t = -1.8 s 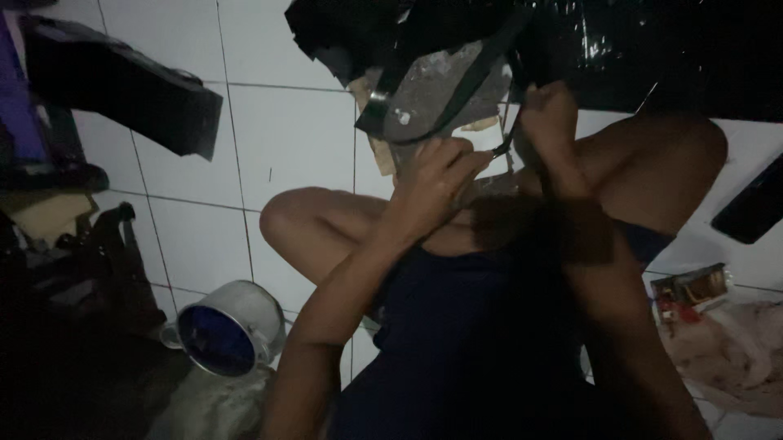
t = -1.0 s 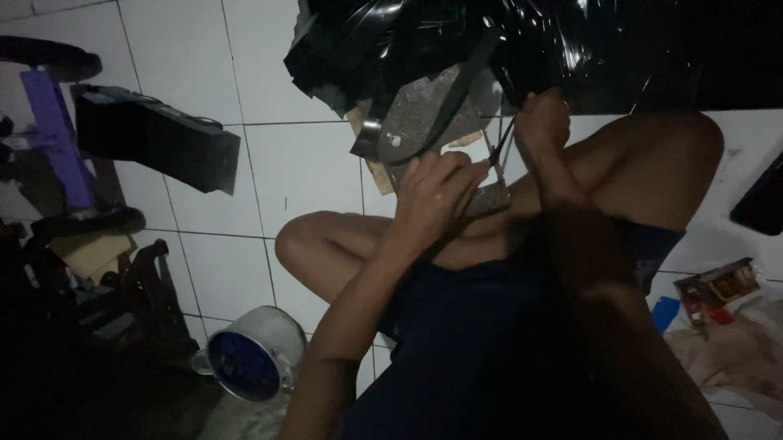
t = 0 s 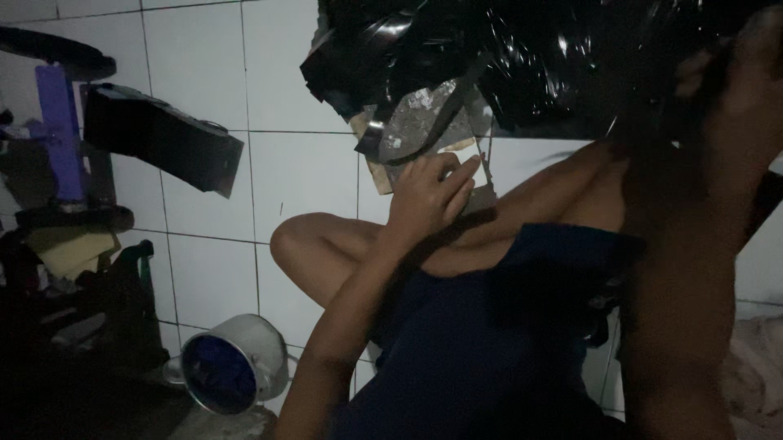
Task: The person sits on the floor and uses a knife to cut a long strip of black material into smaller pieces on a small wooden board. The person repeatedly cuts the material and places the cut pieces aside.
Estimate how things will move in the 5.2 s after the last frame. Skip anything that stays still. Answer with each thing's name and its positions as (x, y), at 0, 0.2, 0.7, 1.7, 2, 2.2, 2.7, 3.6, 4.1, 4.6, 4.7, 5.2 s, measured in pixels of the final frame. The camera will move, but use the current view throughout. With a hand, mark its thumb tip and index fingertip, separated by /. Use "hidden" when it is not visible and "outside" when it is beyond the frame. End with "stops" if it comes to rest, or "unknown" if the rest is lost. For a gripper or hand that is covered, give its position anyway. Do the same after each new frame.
black plastic strip: (442, 123) (442, 123) (454, 119) (444, 172) (432, 182) (434, 182) (436, 180) (453, 178) (465, 175) (486, 171) (487, 172) (502, 164)
left hand: (469, 183)/(478, 159) (471, 181)/(478, 161) (439, 168)/(431, 142) (440, 184)/(439, 159) (476, 178)/(476, 156) (476, 178)/(478, 160) (466, 182)/(481, 165) (476, 180)/(487, 167) (477, 178)/(490, 165) (479, 177)/(488, 166) (479, 177)/(488, 166) (479, 175)/(494, 162)
right hand: (736, 41)/(708, 54) (683, 33)/(695, 23) (514, 101)/(512, 66) (501, 167)/(492, 148) (499, 170)/(491, 150) (504, 172)/(495, 154) (526, 183)/(497, 162) (515, 137)/(514, 147) (523, 130)/(521, 140) (533, 122)/(534, 131) (534, 122)/(535, 131) (545, 123)/(547, 130)

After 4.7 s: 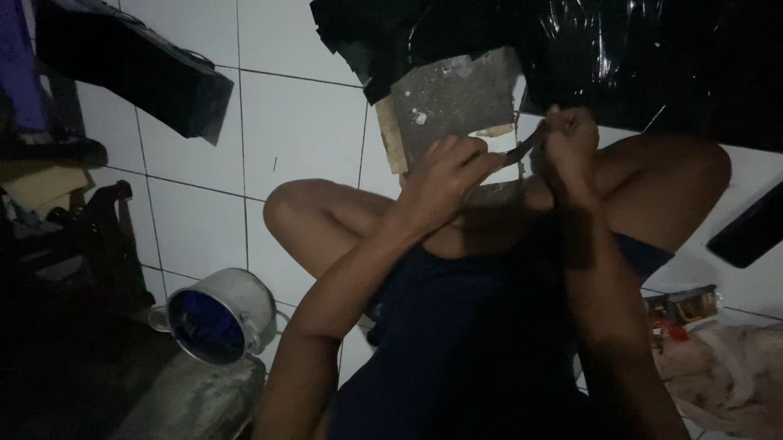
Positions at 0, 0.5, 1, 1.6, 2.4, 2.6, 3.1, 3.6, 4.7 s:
black plastic strip: (498, 163) (514, 155) (535, 137) (574, 146) (433, 159) (432, 157) (427, 164) (436, 165) (462, 172)
left hand: (490, 170)/(502, 159) (490, 168)/(509, 156) (496, 174)/(518, 153) (526, 144)/(552, 133) (455, 173)/(461, 147) (486, 165)/(488, 141) (485, 169)/(493, 158) (481, 169)/(495, 156) (486, 202)/(495, 160)
right hand: (554, 110)/(553, 120) (565, 111)/(565, 119) (589, 101)/(583, 113) (539, 208)/(556, 201) (509, 157)/(509, 140) (508, 155)/(510, 136) (517, 160)/(506, 153) (533, 156)/(525, 136) (535, 143)/(536, 147)

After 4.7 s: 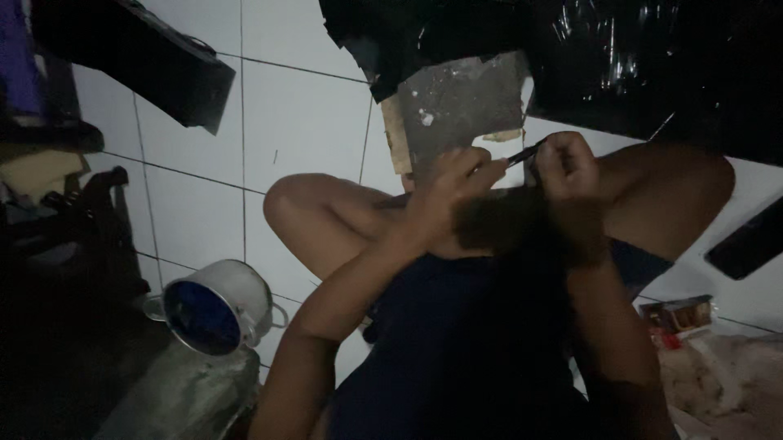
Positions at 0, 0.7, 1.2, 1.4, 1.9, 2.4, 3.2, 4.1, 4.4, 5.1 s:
black plastic strip: (470, 175) (490, 171) (508, 165) (510, 164) (514, 163) (517, 161) (528, 151) hidden hidden hidden
left hand: (494, 207)/(505, 165) (483, 184)/(502, 167) (488, 181)/(506, 166) (490, 181)/(507, 166) (493, 183)/(508, 167) (497, 185)/(509, 171) (503, 185)/(524, 166) (495, 178)/(508, 162) (491, 164)/(504, 145) (471, 79)/(475, 57)
right hand: (546, 147)/(547, 152) (538, 129)/(535, 144) (539, 121)/(539, 132) (540, 120)/(539, 129) (541, 111)/(542, 121) (547, 108)/(547, 115) (565, 113)/(561, 120) (766, 36)/outside (618, 107)/(627, 78) (579, 171)/(576, 157)

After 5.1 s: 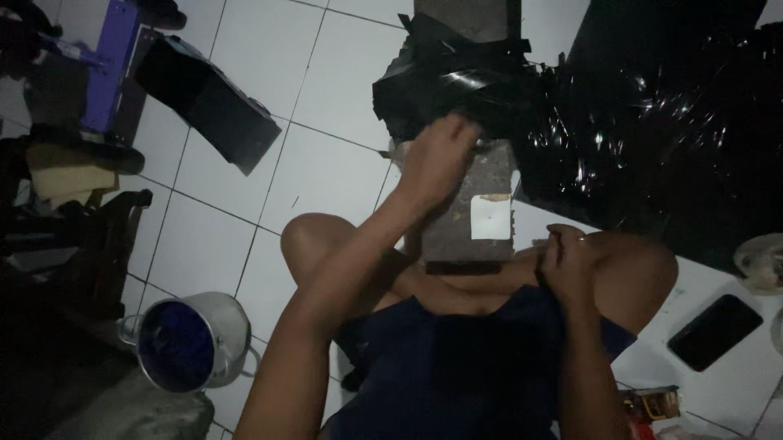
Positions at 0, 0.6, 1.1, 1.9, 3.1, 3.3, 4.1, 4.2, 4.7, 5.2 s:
black plastic strip: hidden (457, 212) (450, 218) (455, 221) (495, 222) (499, 221) (511, 222) (516, 219) (540, 210) (482, 196)
left hand: (470, 145)/(474, 130) (471, 227)/(469, 205) (481, 223)/(486, 209) (485, 226)/(492, 219) (483, 228)/(494, 219) (485, 226)/(495, 218) (482, 228)/(504, 219) (487, 234)/(508, 219) (493, 227)/(506, 212) (481, 204)/(500, 208)
right hand: (553, 236)/(551, 225) (509, 214)/(505, 194) (503, 221)/(498, 202) (528, 214)/(523, 206) (535, 196)/(530, 206) (538, 196)/(532, 204) (546, 200)/(537, 212) (549, 201)/(543, 210) (660, 216)/(658, 219) (468, 342)/(464, 325)

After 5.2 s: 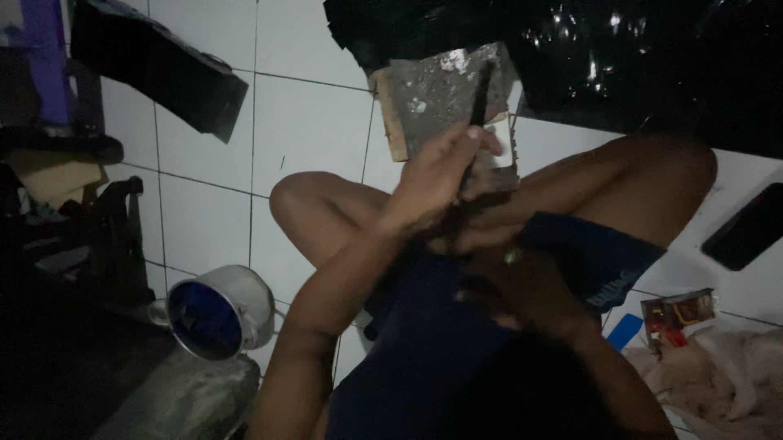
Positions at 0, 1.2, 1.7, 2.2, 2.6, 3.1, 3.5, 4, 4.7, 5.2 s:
black plastic strip: (477, 121) (422, 151) (428, 156) (441, 162) (450, 158) (457, 156) (465, 157) (493, 150) (503, 148) (512, 144)
left hand: (477, 132)/(501, 131) (465, 162)/(482, 148) (490, 177)/(494, 145) (479, 159)/(492, 145) (488, 158)/(503, 143) (487, 156)/(502, 140) (471, 164)/(486, 149) (478, 161)/(490, 149) (481, 160)/(492, 149) (486, 161)/(496, 150)
right hand: (483, 284)/(478, 267) (512, 163)/(503, 148) (537, 141)/(530, 132) (520, 123)/(521, 135) (534, 115)/(525, 128) (524, 126)/(525, 138) (528, 120)/(526, 135) (536, 114)/(530, 125) (543, 107)/(539, 112) (549, 106)/(544, 110)

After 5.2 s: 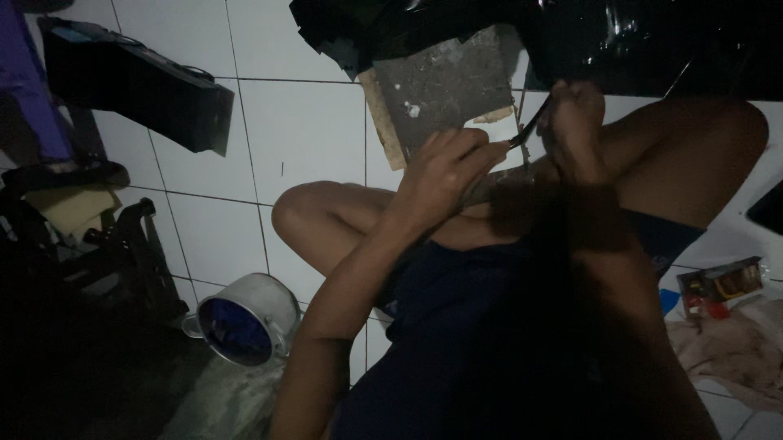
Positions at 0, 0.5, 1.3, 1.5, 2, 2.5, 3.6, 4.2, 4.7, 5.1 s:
black plastic strip: hidden hidden hidden hidden hidden hidden outside (414, 39) (486, 159) (467, 170)
left hand: (496, 161)/(505, 148) (500, 164)/(515, 146) (490, 159)/(511, 141) (498, 155)/(518, 137) (494, 144)/(514, 126) (489, 137)/(506, 113) outside (413, 61)/(417, 21) (477, 177)/(485, 145) (510, 173)/(510, 146)
right hand: (562, 84)/(557, 89) (575, 81)/(569, 86) outside (662, 51)/(668, 25) (569, 165)/(576, 141) (534, 293)/(536, 280) (549, 213)/(554, 204) (567, 205)/(570, 193) (547, 159)/(541, 131) (537, 165)/(535, 142)

